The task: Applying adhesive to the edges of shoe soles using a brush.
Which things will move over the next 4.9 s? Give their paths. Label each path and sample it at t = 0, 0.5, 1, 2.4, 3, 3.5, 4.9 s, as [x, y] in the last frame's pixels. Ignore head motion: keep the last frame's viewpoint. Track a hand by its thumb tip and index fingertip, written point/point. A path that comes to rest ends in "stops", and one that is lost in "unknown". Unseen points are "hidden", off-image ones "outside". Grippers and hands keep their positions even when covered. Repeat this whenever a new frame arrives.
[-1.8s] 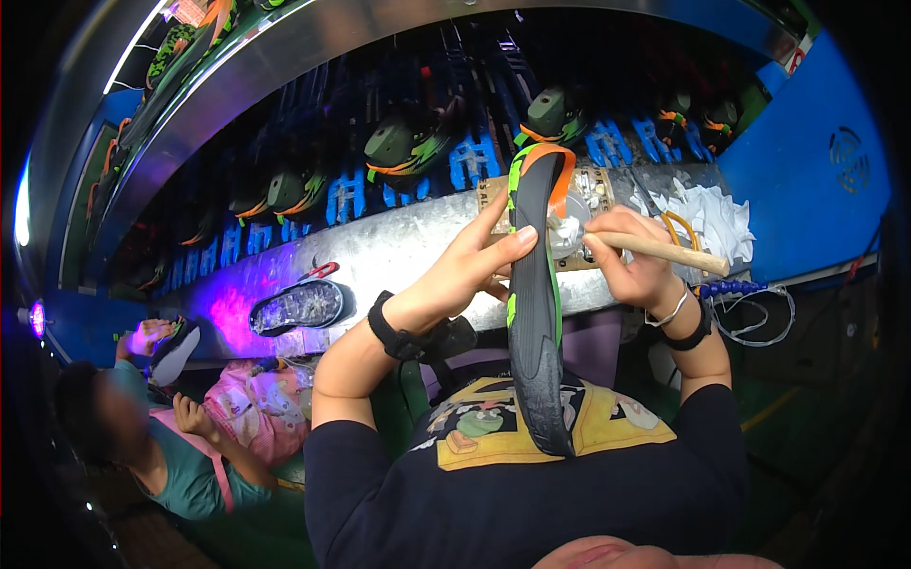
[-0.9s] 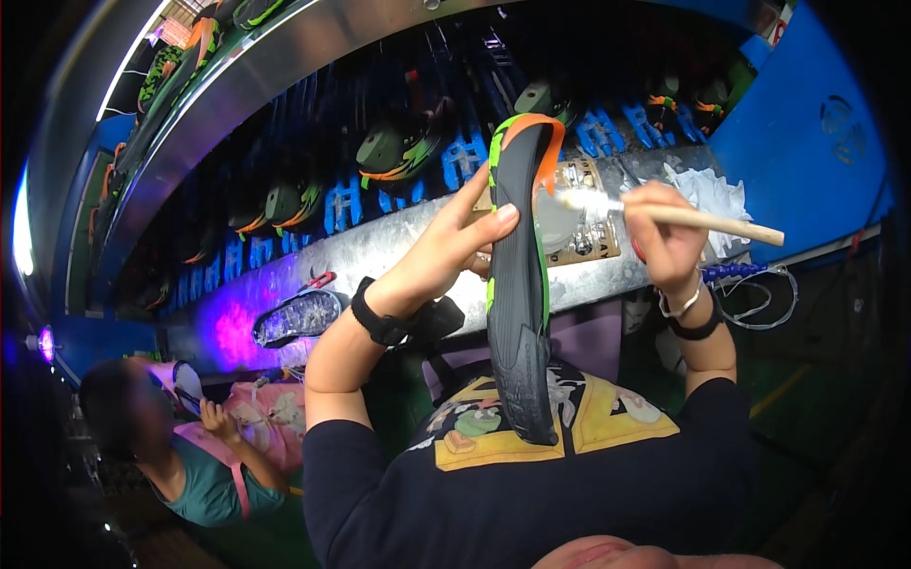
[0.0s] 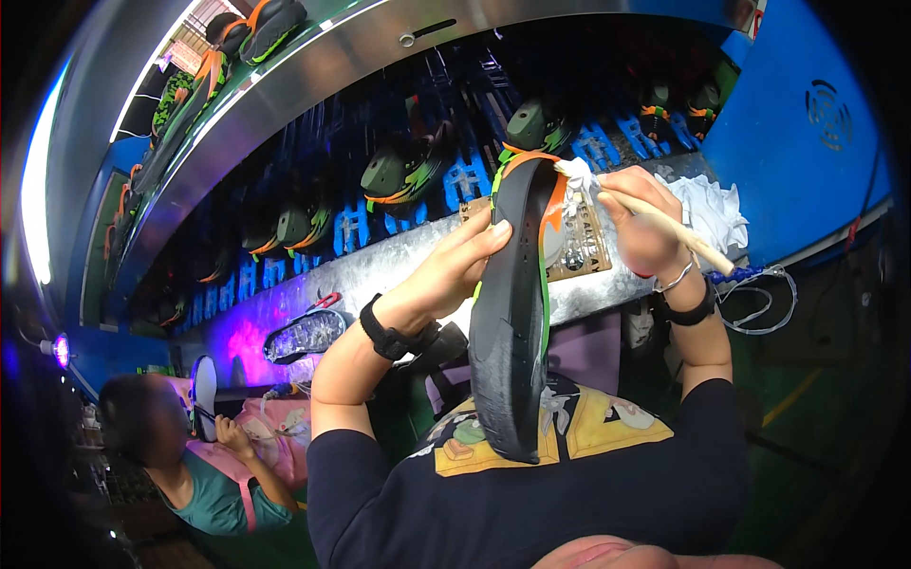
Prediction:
wooden-handled adhesive brush: [652, 218] [727, 267] [719, 267] [733, 275] [611, 217] [588, 212] [572, 274]
black sole with orange and green trim: [515, 302] [376, 41] outside outside hidden hidden hidden
black sole with orange and green trim: hidden hidden [272, 13] [235, 15] [403, 321] [410, 318] [380, 207]
left hand: [510, 223]/[527, 208] [301, 38]/[306, 6] outside [208, 37]/[154, 55] [363, 301]/[359, 236] [400, 344]/[416, 290] [397, 279]/[378, 176]
right hand: [603, 196]/[607, 185] [692, 242]/[694, 227] [686, 251]/[690, 234] [708, 263]/[709, 248] [576, 228]/[575, 221] [559, 226]/[561, 224] [525, 290]/[522, 283]

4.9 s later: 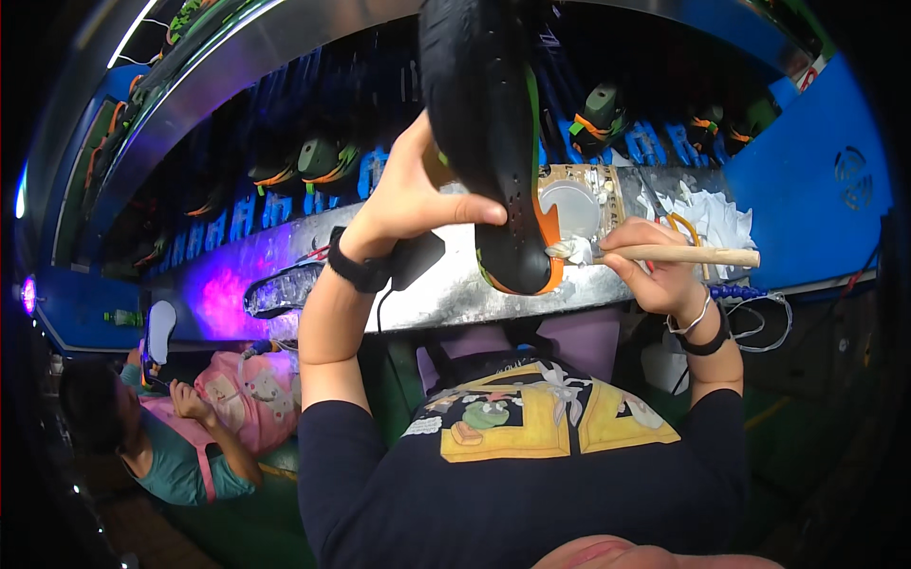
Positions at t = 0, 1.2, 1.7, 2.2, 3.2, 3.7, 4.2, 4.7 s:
wooden-handled adhesive brush: [658, 253] [670, 229] [648, 313] [775, 308] [739, 272] [726, 264] [722, 263] [680, 238]
black sole with orange and green trim: [491, 142] [552, 197] [554, 168] [630, 114] outside outside outside hidden
black sole with orange and green trim: hidden hidden hidden hidden outside outside [244, 2] [259, 110]
left hand: [505, 223]/[496, 109] [554, 250]/[552, 144] [568, 226]/[550, 113] [655, 47]/[674, 66] outside outside [204, 11]/[204, 30] [270, 119]/[297, 101]
right hand: [609, 261]/[610, 254] [623, 192]/[634, 178] [608, 287]/[613, 274] [755, 295]/[755, 277] [719, 262]/[718, 250] [706, 255]/[704, 242] [703, 256]/[701, 245] [648, 238]/[649, 226]

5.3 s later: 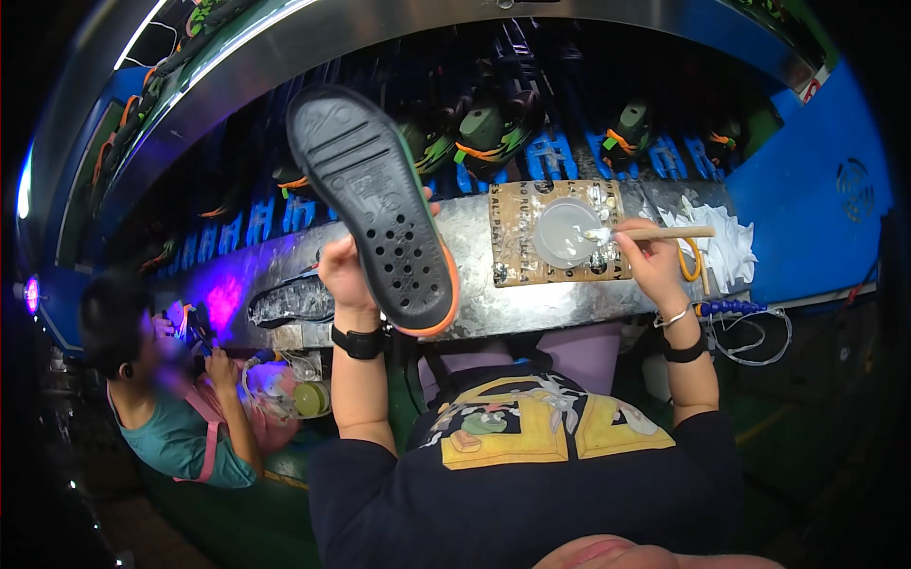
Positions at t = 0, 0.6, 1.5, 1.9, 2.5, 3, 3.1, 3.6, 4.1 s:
wooden-handled adhesive brush: [652, 233] [651, 267] [654, 261] [667, 260] [671, 248] [667, 244] [646, 304] [682, 285] [756, 326]
black sole with orange and green trim: [374, 209] [513, 136] [530, 162] [538, 169] [568, 203] [572, 203] [572, 184] [590, 180] outside
left hand: [364, 238]/[406, 184] [509, 254]/[483, 120] [530, 212]/[519, 130] [537, 204]/[527, 137] [564, 257]/[552, 172] [569, 258]/[558, 172] [568, 241]/[554, 156] [587, 226]/[577, 149] outside
right hand: [616, 237]/[616, 234] [604, 266]/[605, 255] [612, 264]/[612, 256] [617, 253]/[621, 246] [630, 222]/[638, 216] [627, 208]/[638, 195] [610, 270]/[617, 258] [645, 275]/[650, 264] [738, 310]/[743, 297]

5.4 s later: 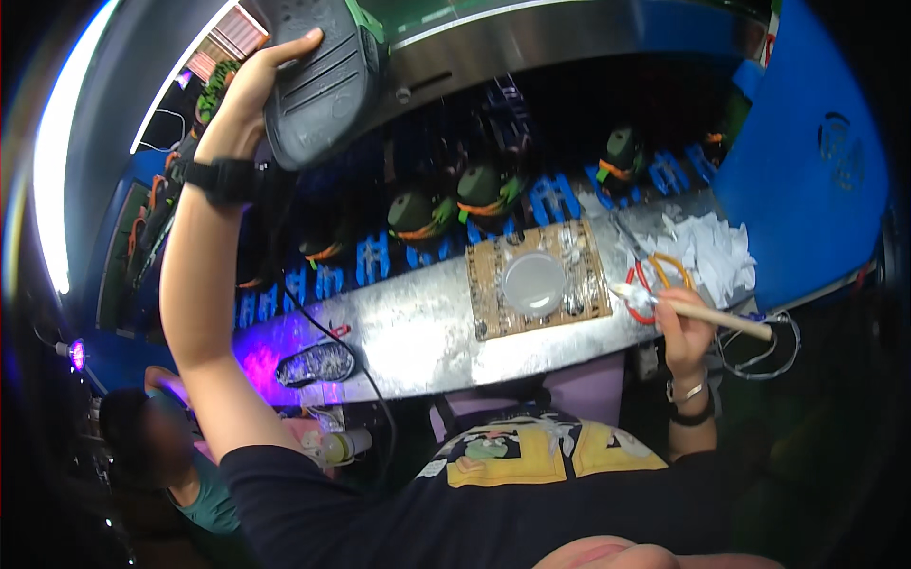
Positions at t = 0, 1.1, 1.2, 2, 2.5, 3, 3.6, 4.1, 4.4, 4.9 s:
wooden-handled adhesive brush: [692, 310] [591, 281] [587, 283] [569, 293] [569, 289] [585, 284] [559, 336] [554, 401] [584, 306] [588, 297]
black sole with orange and green trim: [322, 71] [376, 310] [382, 310] [433, 387] [432, 393] [453, 377] [462, 367] [451, 348] [449, 354] [453, 355]
left hand: [317, 41]/[332, 49] [340, 302]/[368, 278] [344, 301]/[370, 283] [427, 330]/[470, 338] [428, 335]/[476, 341] [441, 337]/[481, 302] [454, 335]/[466, 267] [443, 319]/[447, 243] [446, 325]/[455, 249] unknown
right hand: [659, 306]/[661, 295] [565, 293]/[566, 290] [564, 298]/[565, 295] [535, 294]/[532, 285] [532, 290]/[529, 279] [545, 299]/[543, 293] [515, 332]/[511, 327] [503, 401]/[504, 395] [539, 316]/[536, 308] [541, 305]/[539, 299]

